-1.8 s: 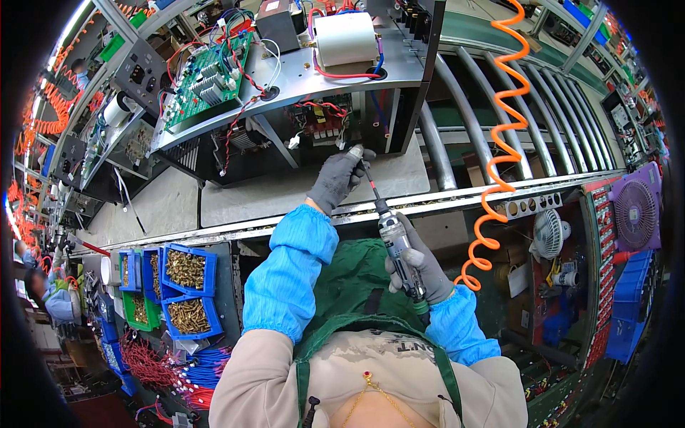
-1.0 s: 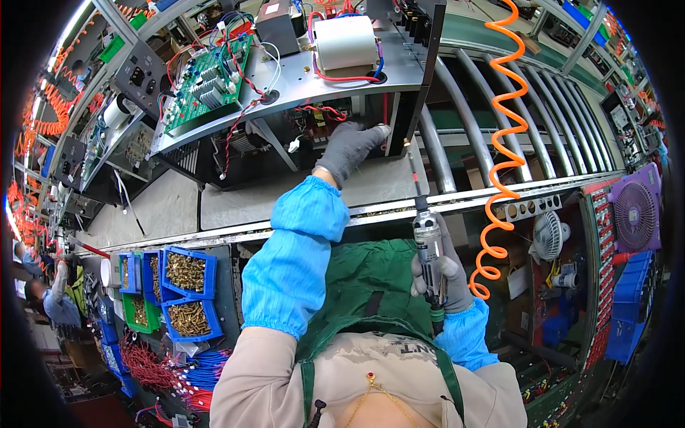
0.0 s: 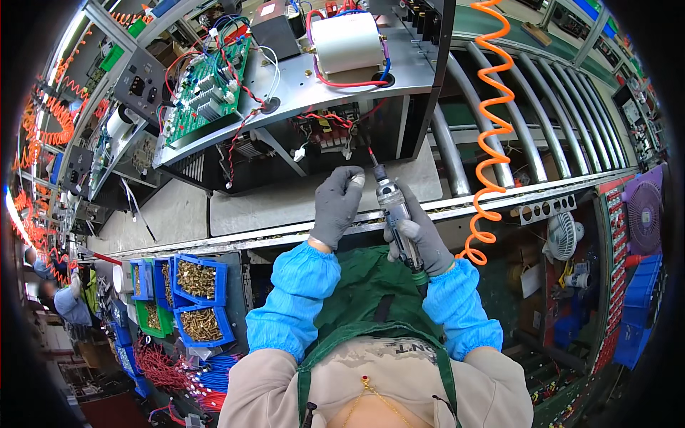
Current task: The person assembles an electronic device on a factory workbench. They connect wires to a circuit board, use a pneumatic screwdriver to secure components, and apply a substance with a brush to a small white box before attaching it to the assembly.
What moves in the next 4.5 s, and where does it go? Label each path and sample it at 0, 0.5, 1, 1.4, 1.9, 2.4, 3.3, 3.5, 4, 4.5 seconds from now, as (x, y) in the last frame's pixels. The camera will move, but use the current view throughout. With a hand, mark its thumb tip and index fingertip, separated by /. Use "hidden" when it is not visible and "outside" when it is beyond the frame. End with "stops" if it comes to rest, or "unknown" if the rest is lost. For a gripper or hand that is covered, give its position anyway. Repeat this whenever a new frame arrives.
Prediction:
pneumatic screwdriver: (397, 219) (383, 217) (377, 223) (371, 223) (372, 222) (402, 253) (411, 259) (416, 253) (432, 256) (417, 260)
left hand: (361, 177)/(360, 171) (378, 167)/(375, 170) (376, 142)/(372, 145) (368, 159)/(367, 160) (363, 165)/(367, 169) (360, 162)/(363, 171) (372, 146)/(382, 164) (369, 142)/(376, 152) (386, 145)/(382, 142) (391, 138)/(376, 147)
right hand: (401, 227)/(400, 186) (380, 227)/(390, 183) (393, 211)/(368, 197) (372, 217)/(376, 185) (375, 212)/(374, 184) (409, 254)/(406, 217) (420, 264)/(410, 225) (421, 259)/(420, 220) (441, 264)/(438, 223) (422, 267)/(422, 227)

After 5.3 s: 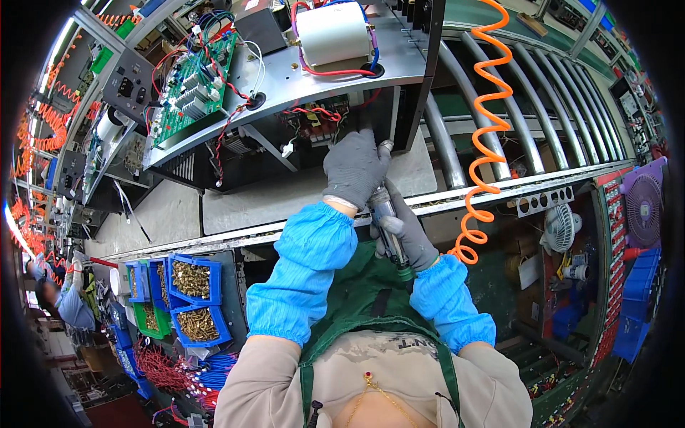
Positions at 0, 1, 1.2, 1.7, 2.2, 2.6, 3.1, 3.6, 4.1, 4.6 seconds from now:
pneumatic screwdriver: (387, 225) (366, 231) (369, 236) (456, 262) hidden hidden hidden hidden hidden hidden
metal chassis with red and blue cables: (289, 92) (289, 92) (289, 92) (289, 92) (234, 123) (267, 93) (257, 37) outside outside hidden
left hand: (387, 145)/(364, 142) (389, 155)/(364, 145) (390, 154)/(362, 144) (226, 189)/(245, 169) (126, 170)/(129, 161) (177, 111)/(186, 105) (169, 97)/(185, 88) (211, 100)/(224, 96) (416, 39)/(415, 55) (144, 125)/(139, 129)
right hand: (383, 220)/(384, 182) (361, 212)/(366, 185) (368, 207)/(361, 188) (471, 287)/(460, 239) (464, 203)/(469, 187) (490, 202)/(494, 192) (510, 113)/(511, 90) unknown

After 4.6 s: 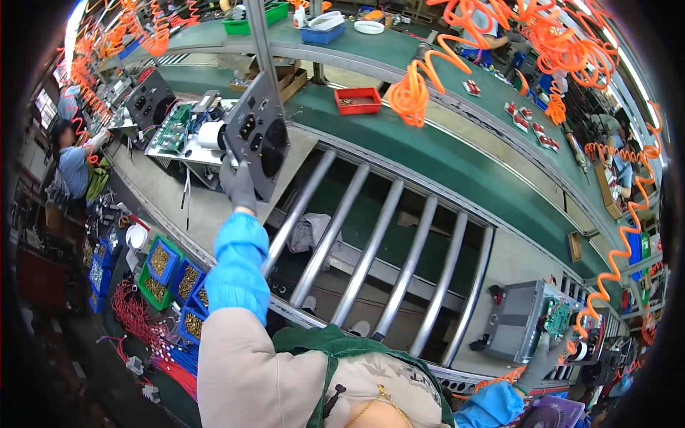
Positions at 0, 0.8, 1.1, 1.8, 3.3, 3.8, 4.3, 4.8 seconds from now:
metal chassis with green circuit board: (219, 139) (275, 161) (349, 190) (395, 261) (396, 267) stops
small board with red capacitors: (471, 88) (471, 88) (471, 88) (471, 88) (480, 96) (461, 244) (453, 254) (446, 261)
left hand: (249, 162)/(241, 155) (355, 215)/(346, 195) (335, 279)/(349, 275) (280, 259)/(286, 256) (482, 99)/(481, 90) (453, 252)/(472, 223) (432, 261)/(438, 249) (433, 260)/(434, 247)
right hand: (546, 338)/(566, 329) (438, 301)/(445, 276) (416, 254)/(429, 234) (442, 332)/(455, 321) (468, 237)/(468, 232) (490, 230)/(490, 213) (452, 390)/(454, 380) (422, 375)/(429, 374)

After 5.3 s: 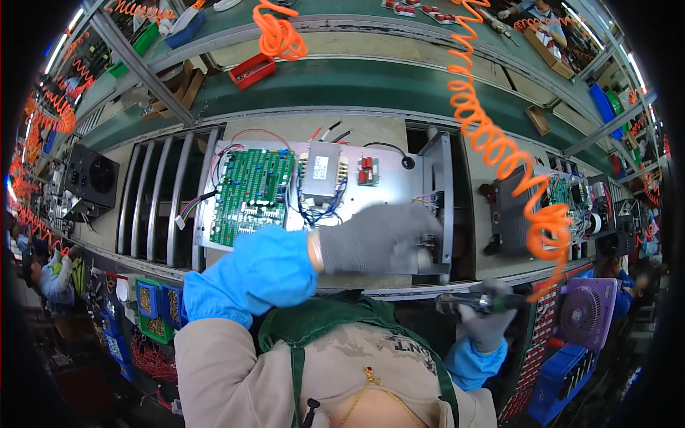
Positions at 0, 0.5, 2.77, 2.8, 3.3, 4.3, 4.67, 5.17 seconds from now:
pneumatic screwdriver: (479, 303) (402, 283) (459, 269) (477, 271) (547, 256) (534, 169) (496, 122) (447, 103)
left hand: (417, 260)/(432, 223) (367, 282)/(369, 254) (158, 242)/(159, 233) (178, 234)/(182, 226) (362, 220)/(381, 214) (370, 185)/(368, 160) (358, 173)/(358, 167) (363, 174)/(360, 168)
right hand: (461, 302)/(483, 284) (326, 310)/(323, 273) (445, 295)/(460, 220) (469, 296)/(489, 214) (573, 269)/(591, 193) (526, 171)/(533, 111) (472, 131)/(471, 84) (405, 118)/(407, 84)

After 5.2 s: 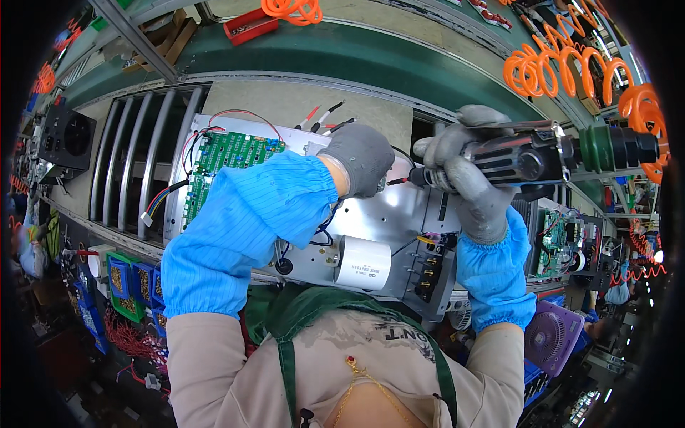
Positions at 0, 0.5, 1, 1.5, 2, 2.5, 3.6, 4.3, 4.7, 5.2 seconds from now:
pneumatic screwdriver: (508, 160) (483, 158) (467, 160) (569, 158) (571, 160) (570, 165) (449, 96) (555, 193) (445, 319) hidden
left hand: (366, 181)/(362, 171) (365, 178)/(366, 174) (373, 170)/(378, 167) (339, 78)/(383, 114) (377, 146)/(368, 111) (372, 158)/(375, 142) (352, 190)/(347, 174) (354, 172)/(345, 156) (358, 156)/(355, 140) (272, 204)/(272, 176)
right hand: (453, 165)/(460, 109) (412, 171)/(424, 125) (395, 181)/(397, 133) (574, 158)/(578, 75) (570, 149)/(577, 83) (577, 157)/(581, 92) (387, 115)/(397, 77) (538, 213)/(538, 138) (445, 313)/(442, 310) (412, 296)/(419, 288)

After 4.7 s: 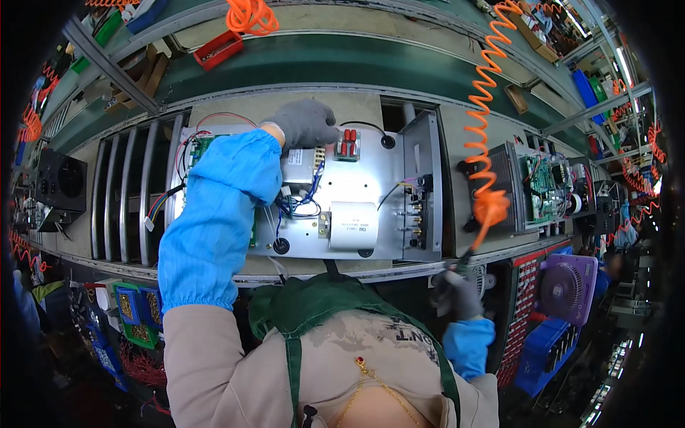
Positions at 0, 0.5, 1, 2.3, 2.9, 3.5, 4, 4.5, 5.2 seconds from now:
red-handled brush: hidden hidden (85, 295) (81, 283) (91, 268) (79, 251) (94, 80) (423, 131) (408, 158)
left hand: (331, 135)/(327, 125) (259, 180)/(255, 152) (130, 281)/(125, 276) (120, 314)/(119, 311) (122, 307)/(120, 304) (119, 319)/(118, 315) (130, 282)/(129, 271) (161, 237)/(163, 225) (173, 238)/(174, 225)
right hand: (450, 274)/(447, 272) (417, 273)/(422, 264) (402, 230)/(406, 215) (88, 294)/(90, 288) (93, 271)/(98, 272) (77, 243)/(80, 247) (96, 49)/(104, 57) (431, 115)/(429, 126) (397, 160)/(400, 163)

